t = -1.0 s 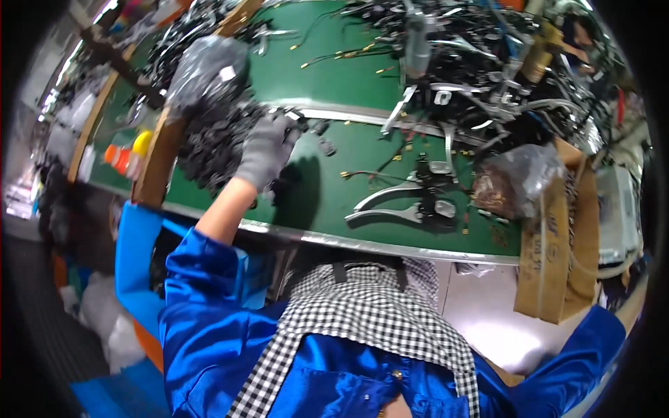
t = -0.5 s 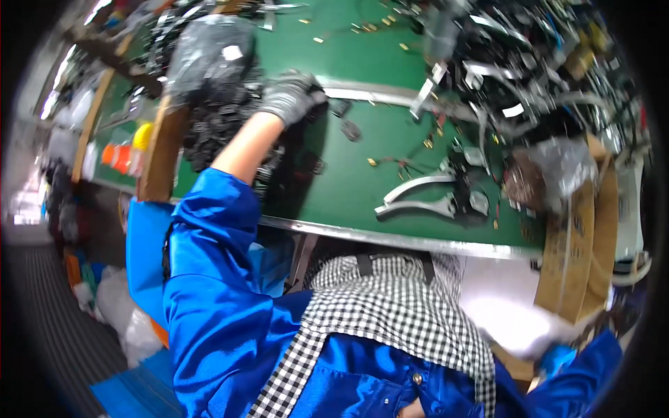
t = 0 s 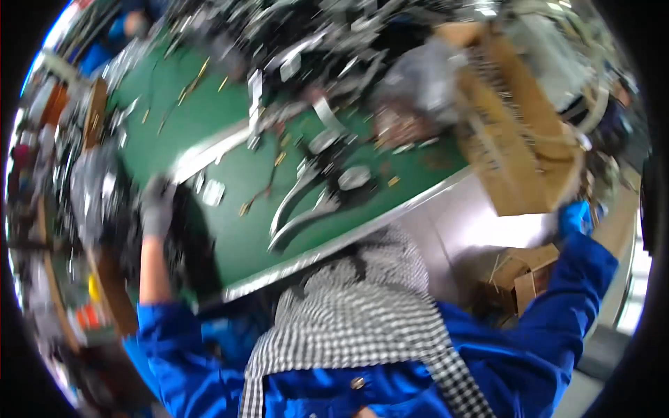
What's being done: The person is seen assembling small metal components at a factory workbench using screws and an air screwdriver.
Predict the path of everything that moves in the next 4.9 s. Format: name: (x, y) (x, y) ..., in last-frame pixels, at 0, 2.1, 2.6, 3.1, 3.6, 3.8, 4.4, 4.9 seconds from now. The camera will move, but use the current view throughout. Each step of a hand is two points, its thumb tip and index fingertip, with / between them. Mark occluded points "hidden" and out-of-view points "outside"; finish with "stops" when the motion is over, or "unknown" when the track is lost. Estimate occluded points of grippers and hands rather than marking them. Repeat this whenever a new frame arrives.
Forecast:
black rubber gasket: hidden (212, 180) (229, 170) (251, 157) (272, 222) (258, 208) (278, 185) (260, 193)
left hand: (173, 185)/(167, 176) (215, 181)/(208, 175) (208, 195)/(201, 188) (251, 166)/(242, 152) (264, 230)/(258, 217) (236, 236)/(226, 223) (189, 212)/(174, 203) (163, 207)/(166, 206)

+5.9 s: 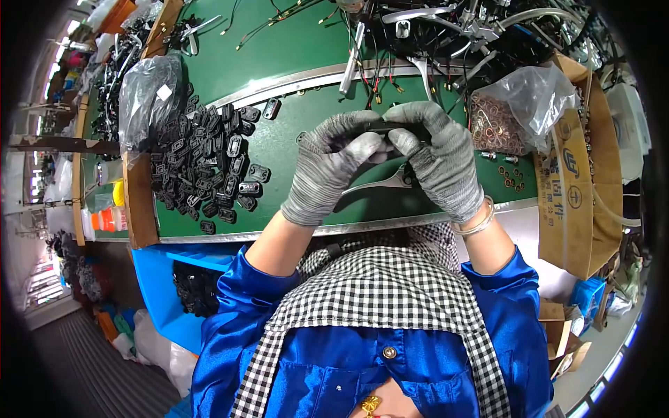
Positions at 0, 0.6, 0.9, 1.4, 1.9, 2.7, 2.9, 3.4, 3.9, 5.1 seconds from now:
silver brake lever with black body: (411, 148) (411, 148) (411, 148) (398, 124) (404, 126) (394, 125) stops
black reservoir cap: (383, 125) (405, 136) (401, 134) (421, 119) (425, 122) (418, 116) stops
black rubber gasket: (303, 138) (303, 138) (303, 138) (303, 138) (303, 138) (307, 131) (298, 128) (310, 131) (334, 118) hidden
black reservoir cap: hidden hidden hidden hidden hidden hidden hidden hidden (308, 126) (449, 167)
left hand: (372, 137)/(374, 118) (395, 142)/(395, 119) (388, 139)/(392, 121) (389, 139)/(382, 115) (400, 146)/(393, 119) (221, 141)/(209, 140) (223, 146)/(214, 144) (205, 136)/(199, 128) (324, 130)/(320, 115) (441, 171)/(440, 147)
right hand: (395, 133)/(393, 111) (427, 129)/(420, 123) (421, 127)/(419, 116) (429, 107)/(429, 101) (433, 112)/(430, 104) (316, 135)/(310, 117) (318, 132)/(304, 118) (326, 129)/(314, 114) (339, 110)/(334, 103) (470, 165)/(464, 156)

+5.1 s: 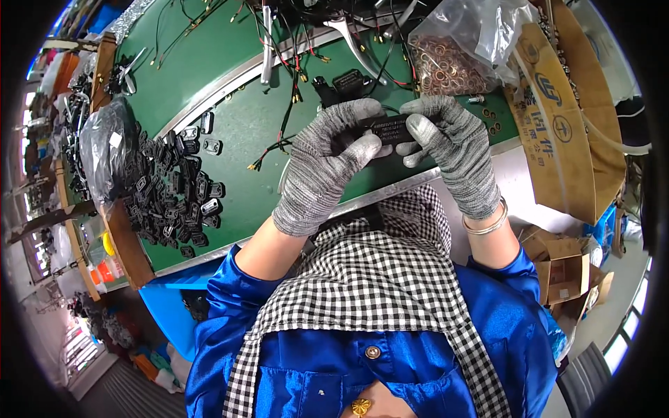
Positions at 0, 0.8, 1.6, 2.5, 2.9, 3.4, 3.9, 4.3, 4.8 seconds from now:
silver brake lever with black body: (329, 97) (329, 97) (329, 97) (329, 97) (329, 97) (329, 97) (329, 97) (329, 97) (311, 92)
silver brake lever with black body: hidden (347, 149) (352, 140) (362, 138) (362, 136) (365, 134) (363, 137) (362, 138) (357, 143)
black reservoir cap: (349, 82) (349, 82) (349, 82) (349, 82) (349, 82) (349, 82) (349, 82) (349, 82) (333, 78)
black reservoir cap: (389, 130) (376, 126) (380, 123) (386, 121) (389, 120) (391, 113) (390, 116) stops
left hand: (377, 137)/(373, 109) (368, 155)/(353, 130) (392, 135)/(347, 92) (388, 129)/(361, 111) (388, 128)/(362, 109) (393, 124)/(365, 105) (392, 122)/(366, 96) (390, 121)/(360, 93) (342, 85)/(311, 67)
right hand: (413, 121)/(406, 112) (392, 117)/(392, 105) unknown

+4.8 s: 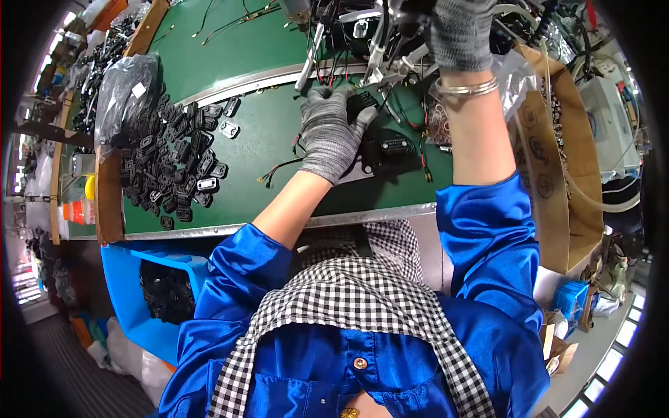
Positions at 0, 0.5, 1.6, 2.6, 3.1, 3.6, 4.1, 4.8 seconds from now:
silver brake lever with black body: (337, 110) (341, 112) (346, 111) (350, 112) (346, 123) (306, 124) (258, 80) (310, 106)
silver brake lever with black body: (365, 162) (365, 162) (365, 162) (365, 162) (361, 155) (326, 140) (292, 106) (330, 134)
silver brake lever with black body: hidden hidden hidden hidden hidden hidden (500, 114) (403, 121)
black reservoir cap: (361, 102) (362, 104) (368, 103) (371, 105) (338, 88) (296, 70) (247, 53) (318, 81)
black reservoir cap: (394, 147) (394, 147) (394, 147) (394, 147) (390, 147) (354, 119) (302, 84) (348, 118)
left hand: (366, 111)/(345, 88) (367, 115)/(352, 97) (374, 117)/(354, 93) (375, 121)/(355, 89) (350, 172)/(336, 132) (306, 159)/(303, 158) (298, 155)/(293, 150) (314, 157)/(306, 156)

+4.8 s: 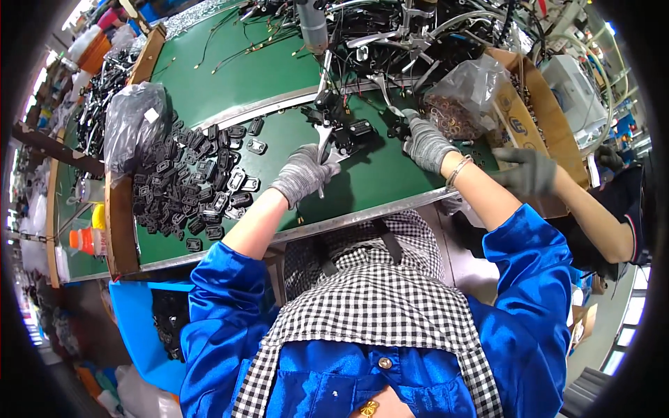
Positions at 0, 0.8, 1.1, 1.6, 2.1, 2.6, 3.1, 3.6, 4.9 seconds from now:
silver brake lever with black body: (324, 123) (309, 115) stops
silver brake lever with black body: (343, 146) (328, 133) (322, 135) stops
silver brake lever with black body: (401, 127) (335, 163) (342, 167) (342, 167) (342, 167) (342, 167) (342, 167) (342, 167) (346, 172)
black reservoir cap: (326, 101) (311, 92) stops
black reservoir cap: (360, 129) (347, 116) hidden hidden hidden hidden (345, 113) stops
black rubber gasket: (256, 146) (256, 146) (256, 146) (256, 146) (248, 130) (321, 112) (359, 116) hidden hidden
black reservoir cap: hidden hidden hidden hidden (186, 162) (310, 118) (351, 118) (368, 145) (371, 147)
left hand: (334, 167)/(326, 168) (316, 168)/(308, 153) (217, 185)/(211, 176) (191, 160)/(183, 152) (188, 160)/(183, 154) (309, 125)/(308, 113) (347, 125)/(344, 120) (359, 149)/(359, 136) (372, 157)/(359, 135)
right hand: (401, 144)/(399, 120) (360, 153)/(347, 133) (324, 136)/(316, 118) (269, 155)/(269, 135) (257, 135)/(252, 125) (324, 103)/(311, 111) (362, 119)/(358, 108) (382, 135)/(375, 132) (407, 25)/(425, 12)

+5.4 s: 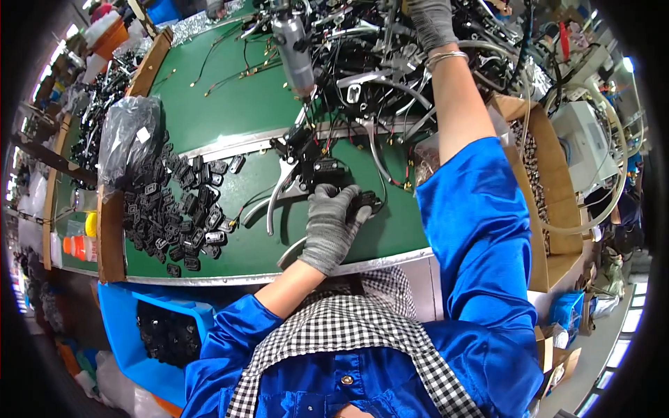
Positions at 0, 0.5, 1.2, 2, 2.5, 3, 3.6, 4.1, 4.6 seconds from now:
gold air screwdriver: (410, 8) (416, 126) (415, 129) (403, 123) (394, 130) (408, 100) hidden hidden (467, 42)
silver brake lever with black body: (290, 159) (290, 159) (290, 159) (290, 159) (290, 159) (290, 159) (292, 160) (290, 158) (252, 176)
silver brake lever with black body: (304, 182) (304, 182) (304, 182) (304, 182) (304, 182) (304, 182) (304, 182) (311, 173) (293, 195)
silver brake lever with black body: (337, 214) (337, 205) (343, 211) (339, 208) (341, 212) (347, 207) (333, 210) (313, 197) (306, 214)
left hand: (363, 209)/(352, 186) (370, 204)/(355, 179) (372, 204)/(357, 184) (372, 203)/(360, 180) (373, 205)/(361, 178) (386, 206)/(375, 179) (306, 224)/(279, 186) (292, 221)/(276, 190) (290, 228)/(280, 205)
right hand: outside (424, 57)/(416, 23) (436, 130)/(435, 102) (477, 234)/(488, 203) (399, 117)/(401, 94) (418, 9)/(417, 2) (362, 211)/(371, 180) (324, 191)/(337, 157) (337, 196)/(341, 155)

